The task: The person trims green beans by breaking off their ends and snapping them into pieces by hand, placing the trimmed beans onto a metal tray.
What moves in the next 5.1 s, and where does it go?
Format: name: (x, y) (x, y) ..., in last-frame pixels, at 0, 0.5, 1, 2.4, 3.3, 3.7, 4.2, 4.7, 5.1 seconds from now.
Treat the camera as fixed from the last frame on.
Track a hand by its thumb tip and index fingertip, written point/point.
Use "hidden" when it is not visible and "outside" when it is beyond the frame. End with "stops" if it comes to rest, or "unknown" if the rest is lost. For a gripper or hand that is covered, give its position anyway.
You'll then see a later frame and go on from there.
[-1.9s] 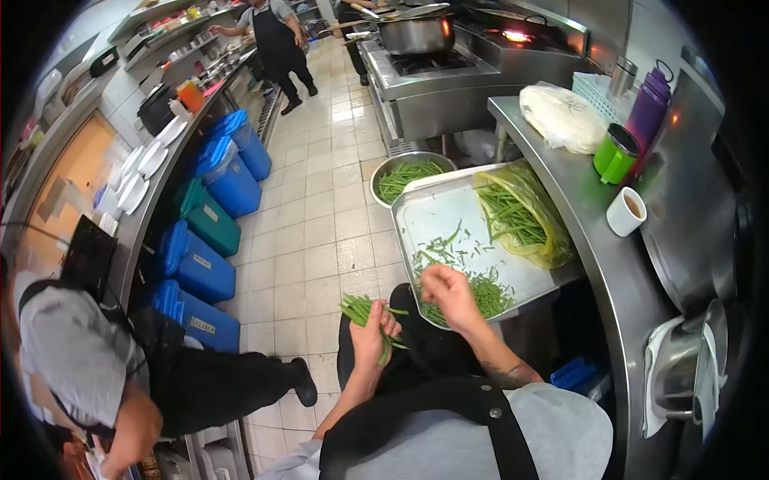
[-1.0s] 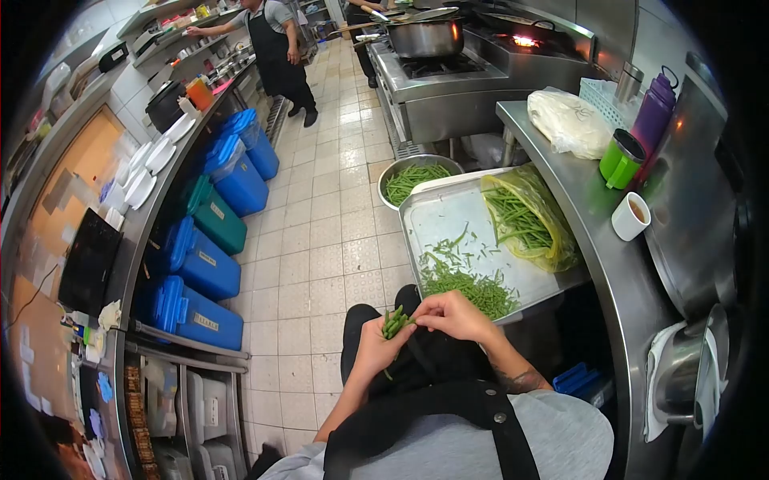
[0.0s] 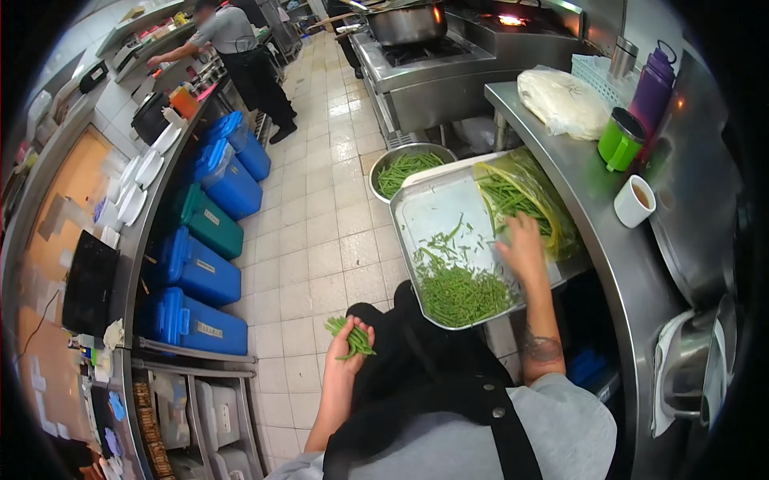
bunch of green beans: (352, 337) (352, 213) hidden hidden hidden hidden hidden hidden hidden
bunch of green beans: hidden hidden hidden (436, 278) (388, 324) (371, 326) (406, 328) (385, 315) (405, 334)
left hand: (349, 317)/(353, 320) (358, 201)/(359, 205) (379, 162)/(383, 172) (408, 311)/(405, 290) (378, 315)/(395, 306) (374, 328)/(381, 318) (406, 335)/(412, 339) (395, 320)/(404, 325) (409, 341)/(415, 351)
right hand: (501, 245)/(509, 223) (509, 241)/(519, 220) (516, 227)/(525, 214) (438, 282)/(436, 283) (408, 333)/(410, 336) (423, 328)/(419, 330) (420, 318)/(417, 315) (415, 320)/(417, 322) (419, 310)/(413, 317)

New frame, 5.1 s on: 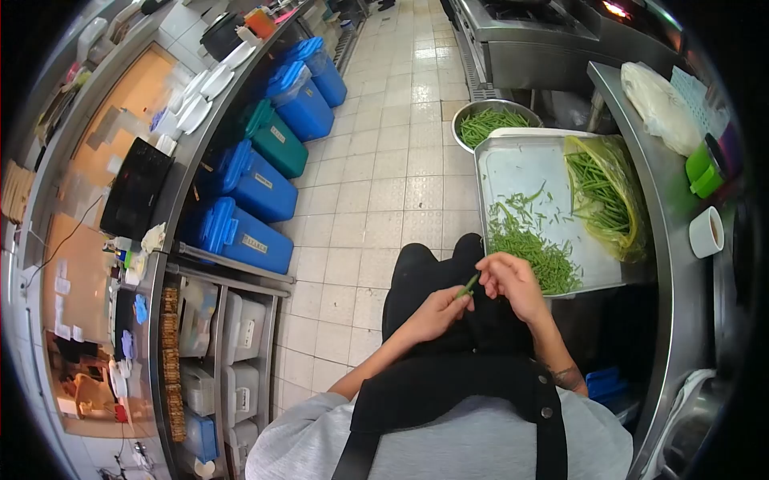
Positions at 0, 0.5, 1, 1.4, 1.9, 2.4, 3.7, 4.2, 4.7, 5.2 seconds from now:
bunch of green beans: (467, 287) (463, 290) (479, 289) (466, 303) (465, 293) (441, 275) (443, 269) (442, 273) (444, 271) (450, 274)
left hand: (469, 295)/(470, 308) (465, 296)/(465, 307) (484, 295)/(492, 307) (469, 307)/(465, 316) (465, 300)/(459, 305) (440, 256)/(449, 263) (437, 264)/(445, 258) (441, 267)/(448, 263) (439, 263)/(447, 258) (446, 266)/(455, 264)
right hand: (490, 265)/(481, 271) (482, 282)/(480, 281) (485, 264)/(479, 269) (478, 297)/(480, 296) (479, 292)/(479, 287) (500, 269)/(495, 274) (495, 263)/(485, 269) (481, 285)/(478, 288) (471, 291)/(469, 289) (498, 267)/(495, 270)

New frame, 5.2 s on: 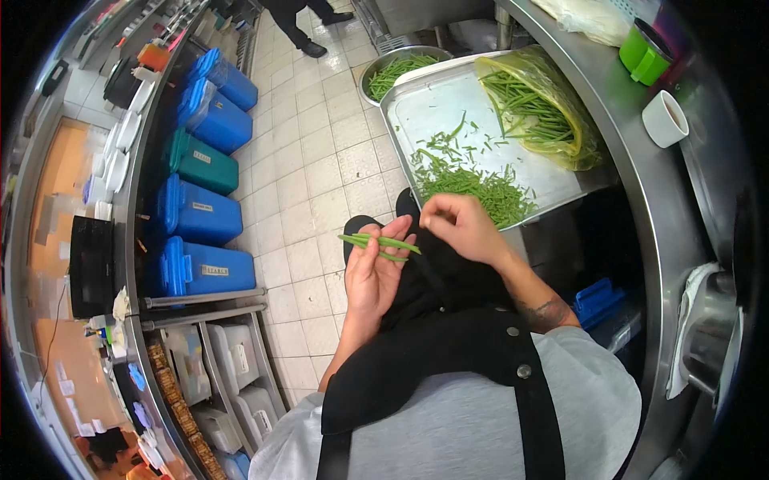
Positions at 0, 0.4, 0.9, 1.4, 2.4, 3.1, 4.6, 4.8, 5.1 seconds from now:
bunch of green beans: (377, 244) (365, 248) (387, 257) (400, 246) (362, 240) (389, 259) (353, 253) (358, 255) (370, 248)
left hand: (370, 237)/(379, 231) (384, 241)/(391, 251) (404, 250)/(404, 244) (409, 246)/(404, 237) (380, 234)/(383, 238) (404, 251)/(410, 263) (370, 241)/(365, 241) (372, 244)/(371, 242) (369, 239)/(379, 238)
right hand: (428, 219)/(427, 224) (503, 134)/(512, 123) (496, 145)/(499, 140) (437, 224)/(429, 214) (422, 242)/(418, 240) (414, 249)/(419, 248) (400, 254)/(396, 259) (405, 252)/(401, 256) (419, 235)/(413, 239)

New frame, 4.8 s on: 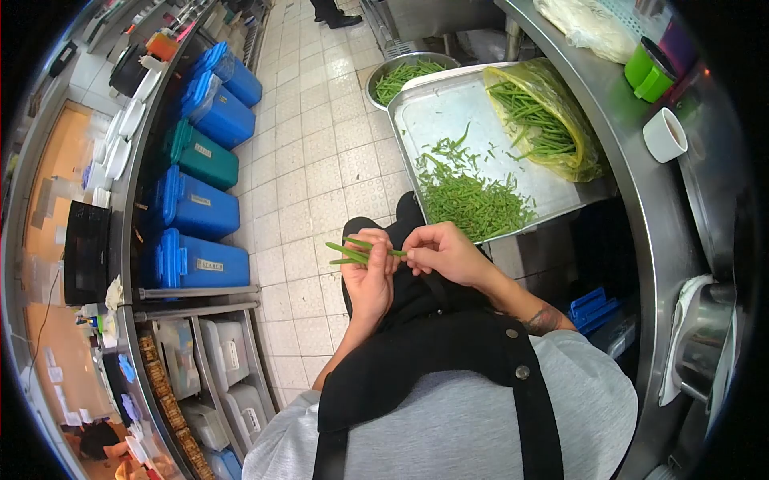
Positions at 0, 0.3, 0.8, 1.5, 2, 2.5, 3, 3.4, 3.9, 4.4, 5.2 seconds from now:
bunch of green beans: (363, 253) (375, 247) (393, 250) (402, 253) (408, 258) (372, 245) (357, 247) (362, 245) (362, 247) (385, 243) (381, 244)
left hand: (377, 243)/(376, 241) (374, 238)/(385, 238) (409, 244)/(421, 249) (429, 253)/(432, 244) (421, 256)/(424, 251) (381, 232)/(395, 238) (368, 231)/(378, 231) (371, 234)/(382, 236) (375, 234)/(381, 233) (396, 238)/(405, 253) (392, 242)/(397, 249)
right hand: (409, 253)/(404, 257) (424, 237)/(417, 240) (513, 165)/(508, 150) (447, 224)/(439, 208) (444, 227)/(443, 224) (427, 234)/(424, 236) (417, 253)/(415, 253) (419, 245)/(418, 244) (416, 250)/(415, 249) (436, 222)/(436, 218) (531, 117)/(532, 105)

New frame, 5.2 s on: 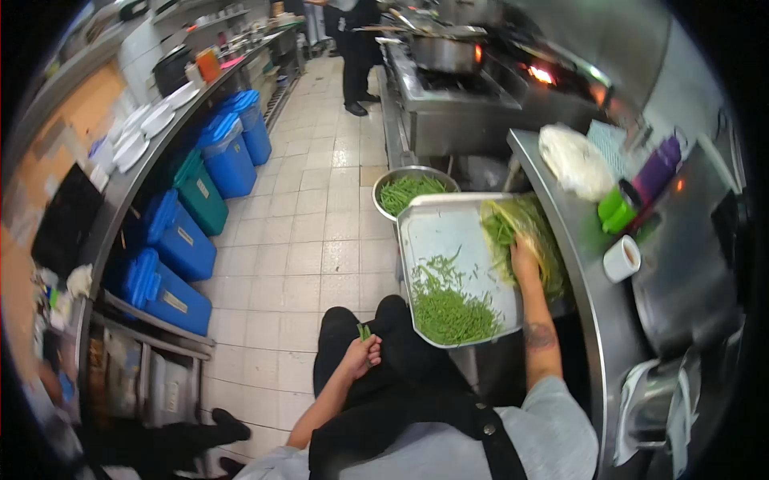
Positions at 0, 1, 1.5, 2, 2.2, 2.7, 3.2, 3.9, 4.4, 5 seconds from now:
bunch of green beans: (364, 335) (380, 315) (387, 326) (396, 332) (397, 330) (402, 330) (406, 336) (403, 341) (406, 348) (413, 346)
left hand: (373, 335)/(377, 342) (387, 310)/(397, 304) (392, 320)/(402, 321) (401, 326)/(409, 338) (401, 325)/(408, 333) (409, 328)/(416, 332) (412, 333)/(421, 341) (413, 341)/(420, 351) (415, 352)/(418, 361) (418, 352)/(418, 361)
right hand: (513, 246)/(515, 235) (399, 329)/(398, 329) (400, 333)/(396, 335) (414, 318)/(405, 319) (410, 325)/(410, 313) (415, 320)/(413, 317) (421, 321)/(419, 318) (439, 315)/(432, 313) (422, 344)/(420, 339) (429, 328)/(427, 330)

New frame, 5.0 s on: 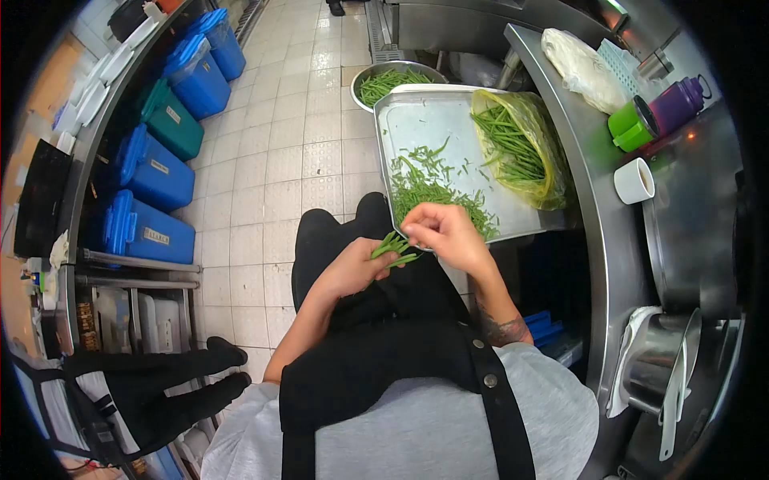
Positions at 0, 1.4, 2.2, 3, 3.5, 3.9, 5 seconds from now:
bunch of green beans: (390, 248) (385, 245) (363, 219) (367, 217) (353, 220) (349, 218) (337, 219)
left hand: (396, 256)/(398, 267) (393, 246)/(383, 261) (372, 218)/(378, 229) (372, 220)/(372, 224) (358, 209)/(367, 213) (350, 206)/(361, 207) (333, 205)/(345, 205)
right hand: (408, 227)/(406, 229) (445, 186)/(440, 190) (393, 196)/(393, 195) (403, 217)/(402, 217) (437, 182)/(435, 182) (390, 230)/(387, 228) (381, 224)/(373, 231)

